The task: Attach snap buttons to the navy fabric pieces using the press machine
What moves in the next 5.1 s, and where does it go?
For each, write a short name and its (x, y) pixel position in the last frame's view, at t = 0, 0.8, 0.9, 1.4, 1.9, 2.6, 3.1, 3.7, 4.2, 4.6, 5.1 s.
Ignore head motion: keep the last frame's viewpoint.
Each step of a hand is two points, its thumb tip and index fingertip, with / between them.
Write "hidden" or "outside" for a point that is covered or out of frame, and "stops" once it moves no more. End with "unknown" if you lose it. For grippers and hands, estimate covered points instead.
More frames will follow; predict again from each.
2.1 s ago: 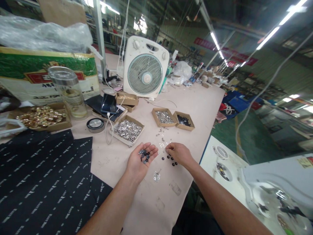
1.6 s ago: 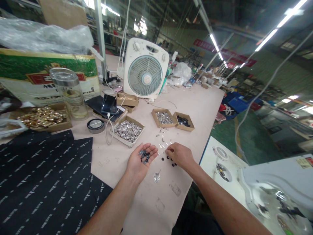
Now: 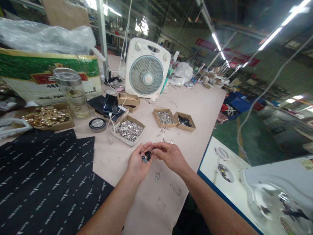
right hand: (155, 151)/(150, 147) (167, 150)/(167, 154) (166, 151)/(166, 153) (168, 148)/(168, 151) (164, 151)/(164, 153) (163, 153)/(161, 155) (162, 153)/(161, 154) (166, 148)/(165, 146) (164, 147)/(162, 147) (160, 153)/(157, 156) (161, 153)/(159, 157)

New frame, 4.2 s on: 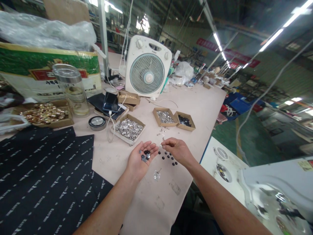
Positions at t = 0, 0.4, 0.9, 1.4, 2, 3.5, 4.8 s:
handful of black snap buttons: (146, 155) (145, 156) (145, 155) (146, 155) (145, 155) (141, 149) hidden
left hand: (144, 143)/(149, 143) (144, 143)/(149, 143) (144, 143)/(149, 143) (144, 143)/(149, 143) (143, 143)/(148, 142) (140, 138)/(145, 140) unknown
right hand: (164, 146)/(161, 146) (160, 152)/(156, 155) (160, 152)/(159, 156) (159, 152)/(158, 152) (162, 149)/(158, 148) (140, 147)/(137, 142) (172, 147)/(173, 147)

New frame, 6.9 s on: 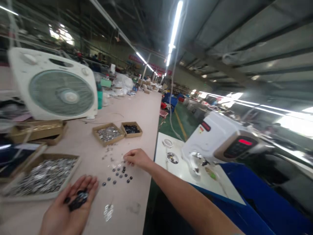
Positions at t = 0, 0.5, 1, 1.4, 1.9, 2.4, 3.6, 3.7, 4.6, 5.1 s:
black snap button: hidden hidden hidden hidden (125, 156) (131, 165) stops
left hand: (78, 184)/(83, 177) (72, 184)/(81, 177) (69, 184)/(80, 178) (71, 184)/(80, 178) (72, 184)/(81, 177) stops
right hand: (124, 160)/(123, 160) (119, 163)/(118, 165) (120, 164)/(120, 164) (119, 162)/(118, 165) (125, 156)/(123, 155) (125, 154)/(122, 152) (126, 156)/(128, 156) stops

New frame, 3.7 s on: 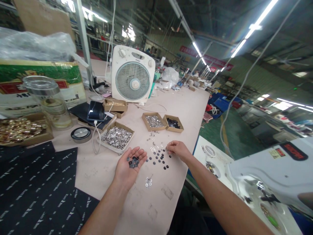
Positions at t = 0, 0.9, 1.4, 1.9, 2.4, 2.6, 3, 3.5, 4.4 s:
right hand: (167, 148)/(168, 147) (164, 146)/(165, 147) (166, 146)/(166, 148) (162, 147)/(163, 148) (139, 164)/(136, 158) (132, 165)/(128, 164) (136, 157)/(131, 159) (159, 142)/(159, 144) (161, 145)/(164, 146)

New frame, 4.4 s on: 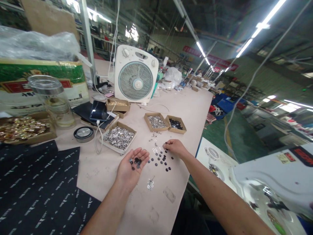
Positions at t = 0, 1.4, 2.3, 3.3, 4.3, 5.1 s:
right hand: (163, 146)/(166, 148) (166, 142)/(165, 142) (165, 147)/(165, 149) (165, 143)/(165, 144) (158, 143)/(157, 144) (157, 145)/(157, 146)

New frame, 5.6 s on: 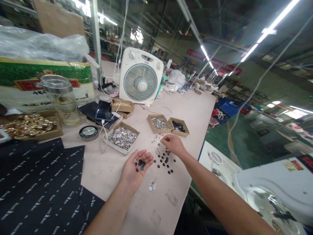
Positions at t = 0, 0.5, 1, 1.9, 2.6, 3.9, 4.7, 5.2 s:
handful of black snap buttons: (140, 164) (140, 164) (140, 164) (139, 164) (138, 165) (134, 164) (138, 165) (138, 166)
right hand: (163, 141)/(162, 143) (161, 144)/(160, 145) (166, 142)/(166, 142) (165, 144)/(166, 146) (164, 145)/(165, 146) (138, 161)/(136, 162) (166, 150)/(164, 151) (165, 150)/(164, 153)

